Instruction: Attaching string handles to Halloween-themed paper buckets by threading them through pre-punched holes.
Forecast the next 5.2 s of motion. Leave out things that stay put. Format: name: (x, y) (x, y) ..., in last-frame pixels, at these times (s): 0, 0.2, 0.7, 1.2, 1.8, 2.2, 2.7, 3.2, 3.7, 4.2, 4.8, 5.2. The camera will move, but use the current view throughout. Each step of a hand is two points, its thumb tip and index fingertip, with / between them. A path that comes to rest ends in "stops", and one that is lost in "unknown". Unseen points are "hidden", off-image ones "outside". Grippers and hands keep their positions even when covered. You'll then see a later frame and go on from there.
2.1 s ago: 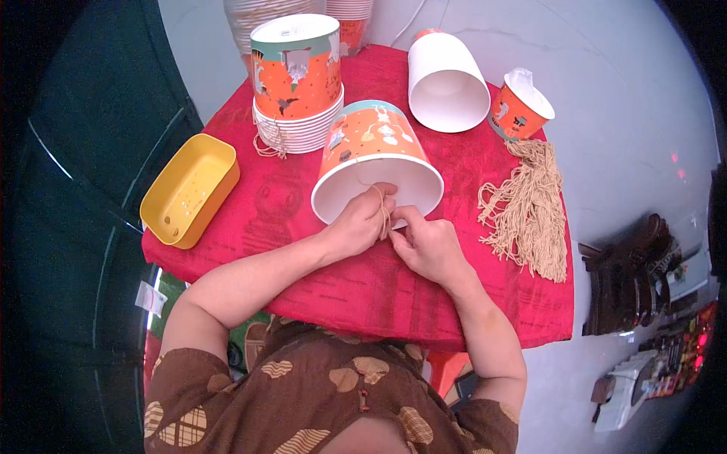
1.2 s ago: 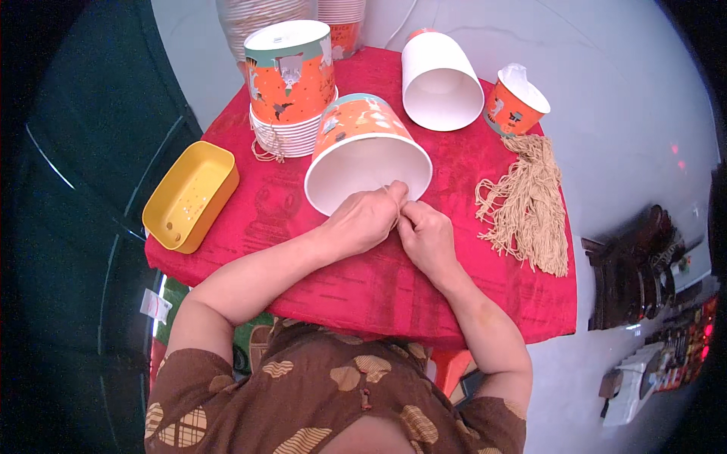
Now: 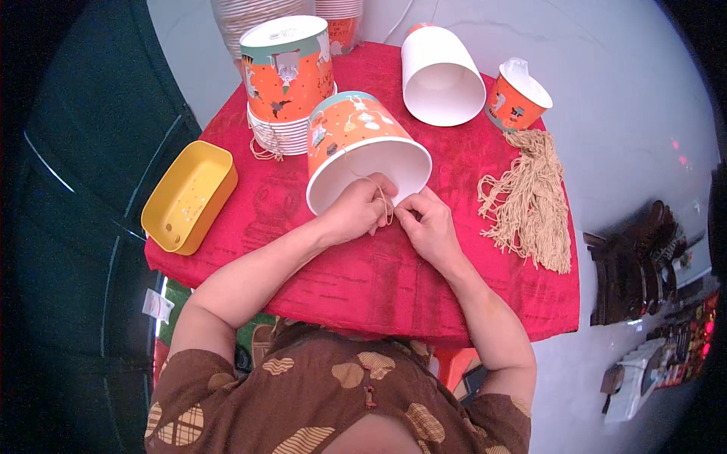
tan twine string: (384, 202) (383, 206) (378, 206) (355, 242) (345, 245) (353, 241) (364, 238) (357, 238) (354, 238) (347, 239) (353, 236) (355, 232)
left hand: (383, 200)/(393, 199) (391, 209)/(395, 197) (389, 211)/(394, 194) (390, 211)/(397, 195) (386, 210)/(398, 194) (383, 200)/(393, 183) (378, 206)/(380, 197) (380, 203)/(382, 196) (386, 205)/(385, 199) (377, 208)/(375, 206) (367, 209)/(364, 208) (368, 205)/(364, 205)
right hand: (401, 211)/(402, 209) (401, 213)/(402, 212) (388, 226)/(400, 223) (369, 272)/(364, 265) (405, 201)/(402, 194) (405, 201)/(402, 195) (404, 203)/(401, 197) (406, 199)/(401, 191) (402, 207)/(401, 201) (400, 214)/(403, 213) (403, 220)/(406, 218) (407, 221)/(409, 218)

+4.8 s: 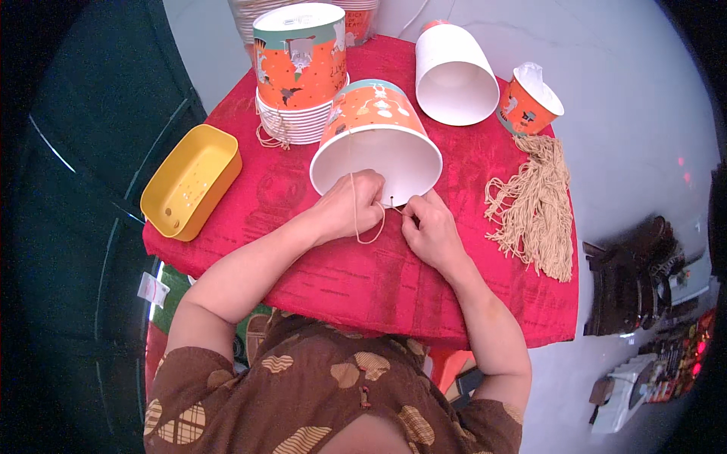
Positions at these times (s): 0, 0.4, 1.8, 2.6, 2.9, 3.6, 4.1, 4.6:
tan twine string: (357, 230) (359, 226) (378, 230) (375, 226) (374, 225) (380, 220) (377, 219) (374, 217)
left hand: (372, 204)/(370, 202) (373, 200)/(370, 199) (393, 214)/(391, 207) (394, 209)/(391, 206) (398, 204)/(394, 202) (401, 203)/(398, 205) (402, 200)/(400, 203) (406, 195)/(402, 203)
right hand: (408, 217)/(412, 216) (412, 218)/(414, 216) (407, 211)/(408, 212) (415, 203)/(413, 203) (409, 206)/(410, 202) (412, 205)/(412, 195) (411, 209)/(412, 203) (407, 204)/(409, 205)

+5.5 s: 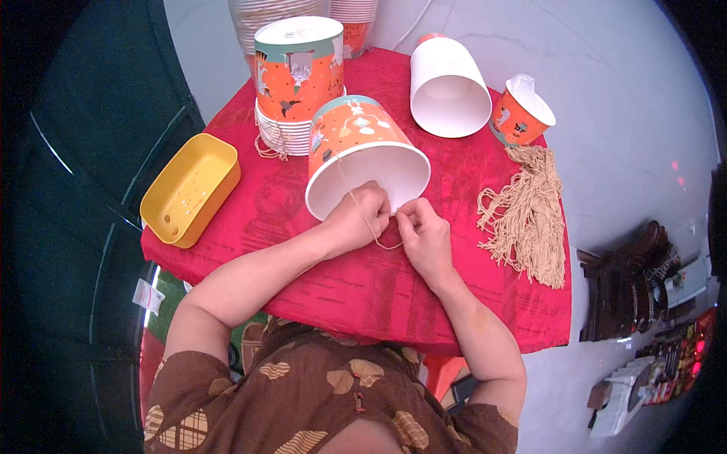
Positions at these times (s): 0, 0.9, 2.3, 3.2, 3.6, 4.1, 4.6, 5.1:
orange Halloween paper bucket: (366, 152) (366, 152) (367, 150) (366, 150) (365, 150) (365, 150) (366, 150) (395, 145)
tan twine string: (370, 228) (372, 222) (372, 223) (368, 222) (368, 223) (366, 223) (367, 220) (403, 225)
left hand: (384, 214)/(381, 214) (385, 213)/(381, 214) (385, 214)/(381, 213) (380, 216)/(378, 216) (377, 216)/(374, 217) (375, 216)/(373, 217) (374, 214)/(372, 215) (385, 223)/(395, 218)
right hand: (401, 214)/(404, 215) (400, 217)/(399, 212) (401, 216)/(399, 215) (405, 218)/(403, 217) (405, 219)/(406, 217) (410, 216)/(409, 215) (408, 210)/(407, 210) (431, 193)/(424, 200)

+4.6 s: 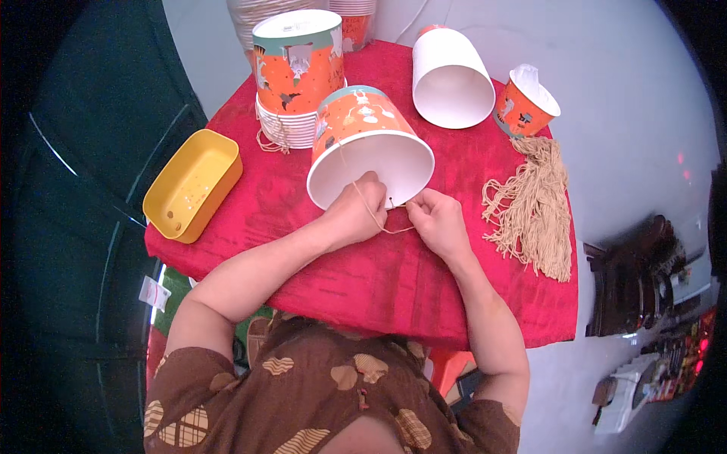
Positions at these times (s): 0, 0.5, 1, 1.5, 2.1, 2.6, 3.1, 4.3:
orange Halloween paper bucket: (368, 142) (397, 136) (440, 115) (401, 135) (399, 135) (420, 150) (430, 157) (414, 137)
tan twine string: (370, 212) (406, 216) (424, 181) (392, 181) (407, 209) (415, 220) (423, 232) (459, 154)
left hand: (377, 206)/(375, 207) (388, 214)/(399, 210) (359, 151)/(374, 174) (336, 120)/(380, 131) (348, 131)/(379, 132) (377, 169)/(379, 135) (375, 159)/(361, 125) (366, 164)/(353, 158)
right hand: (411, 201)/(411, 202) (435, 184)/(428, 192) (462, 175)/(459, 192) (435, 185)/(430, 197) (448, 187)/(444, 170) (465, 205)/(444, 194) (459, 208)/(451, 202) (427, 192)/(436, 200)

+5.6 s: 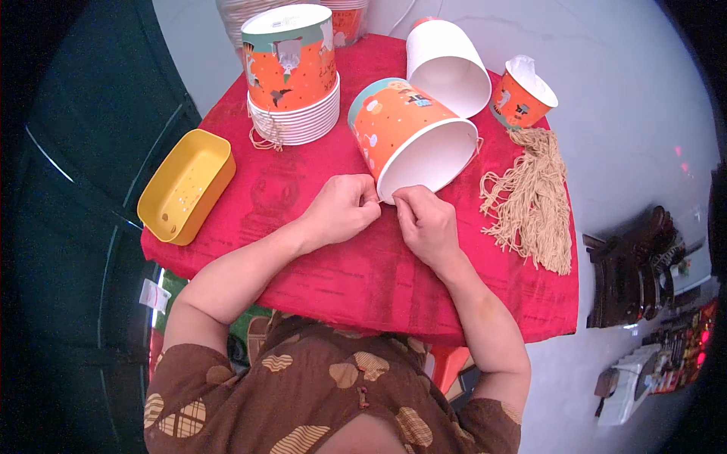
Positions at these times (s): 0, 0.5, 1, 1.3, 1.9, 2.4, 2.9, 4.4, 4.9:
orange Halloween paper bucket: (410, 137) (412, 136) (412, 137) (410, 140) (407, 175) (408, 178) (413, 158) (437, 142) (409, 144)
tan twine string: (474, 155) (478, 151) (425, 204) (425, 204) (461, 194) (465, 193) (464, 197) (462, 230) (444, 223)
left hand: (371, 205)/(368, 204) (373, 205)/(368, 204) (352, 177)/(356, 184) (353, 174)/(352, 184) (336, 132)/(343, 138) (347, 144)/(346, 156) (340, 139)/(341, 147) (356, 157)/(357, 143) (356, 158)/(346, 153)
right hand: (400, 200)/(401, 196) (404, 197)/(406, 192) (465, 164)/(484, 158) (449, 163)/(450, 167) (469, 163)/(459, 167) (479, 162)/(469, 162) (516, 163)/(493, 154) (486, 175)/(478, 185) (437, 187)/(441, 201)

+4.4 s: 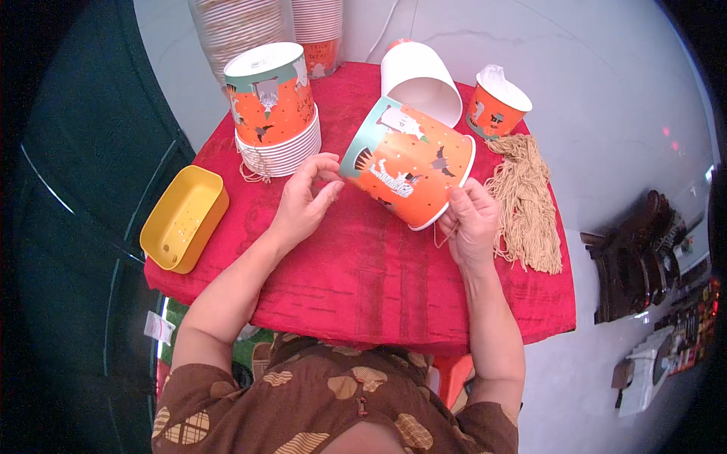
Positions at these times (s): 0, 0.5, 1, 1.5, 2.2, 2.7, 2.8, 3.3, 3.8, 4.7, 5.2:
orange Halloween paper bucket: (408, 161) (383, 166) (374, 157) (370, 155) (367, 158) (366, 158) (365, 159) (369, 161) (370, 161) (380, 156) (370, 165)
tan twine string: (438, 241) (423, 237) (419, 182) (419, 180) (416, 184) (412, 190) (408, 195) (378, 225) (379, 223) (370, 215) (421, 198)
left hand: (337, 183)/(337, 170) (338, 184)/(329, 180) (328, 173)/(321, 171) (372, 231)/(351, 218) (358, 221)/(357, 218) (355, 224)/(353, 223) (356, 225)/(352, 225) (362, 232)/(353, 231) (362, 229)/(356, 229) (336, 168)/(350, 192) (328, 167)/(366, 170)
right hand: (458, 187)/(452, 197) (413, 203)/(420, 216) (397, 211)/(406, 211) (384, 220)/(389, 220) (385, 225)/(385, 219) (396, 221)/(392, 238) (397, 216)/(390, 233) (401, 200)/(399, 222) (405, 202)/(400, 220) (377, 221)/(385, 220) (363, 240)/(375, 243)

